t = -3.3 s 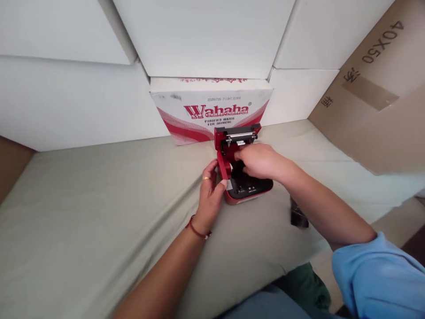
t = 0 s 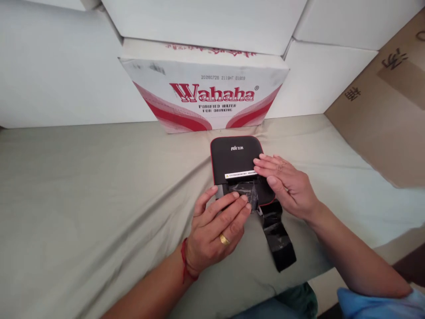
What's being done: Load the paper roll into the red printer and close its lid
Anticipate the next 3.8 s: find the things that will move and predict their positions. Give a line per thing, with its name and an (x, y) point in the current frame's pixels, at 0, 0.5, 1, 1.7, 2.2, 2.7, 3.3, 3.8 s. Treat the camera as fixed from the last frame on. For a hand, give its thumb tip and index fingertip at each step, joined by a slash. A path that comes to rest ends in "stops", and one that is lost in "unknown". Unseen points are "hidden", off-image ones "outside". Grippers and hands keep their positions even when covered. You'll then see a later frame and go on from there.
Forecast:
black paper roll with white core: (235, 170) (235, 170) (235, 170) (235, 170) (240, 174) (252, 172) (293, 205) (296, 241)
left hand: (238, 218)/(255, 209) (211, 200)/(220, 170) (216, 191)/(194, 158) (222, 190)/(199, 149) (223, 190)/(210, 151) (221, 185)/(212, 155) (206, 189)/(206, 189) (208, 187)/(211, 187)
right hand: (266, 178)/(248, 171) (270, 189)/(248, 169) (277, 214)/(245, 199) (272, 222)/(251, 206) (251, 166)/(242, 165) (265, 178)/(253, 160) (286, 198)/(276, 191) unknown

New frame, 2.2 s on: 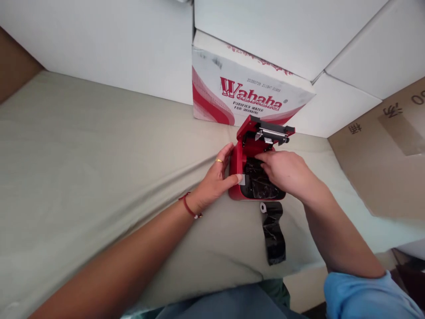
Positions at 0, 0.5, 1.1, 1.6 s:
black paper roll with white core: (256, 168) (278, 166) (295, 205) (295, 232)
left hand: (243, 176)/(235, 142) (242, 172)/(235, 146) (223, 173)/(224, 173) (224, 173)/(228, 173)
right hand: (267, 164)/(257, 162) (284, 173)/(274, 158) (288, 198)/(279, 192) unknown

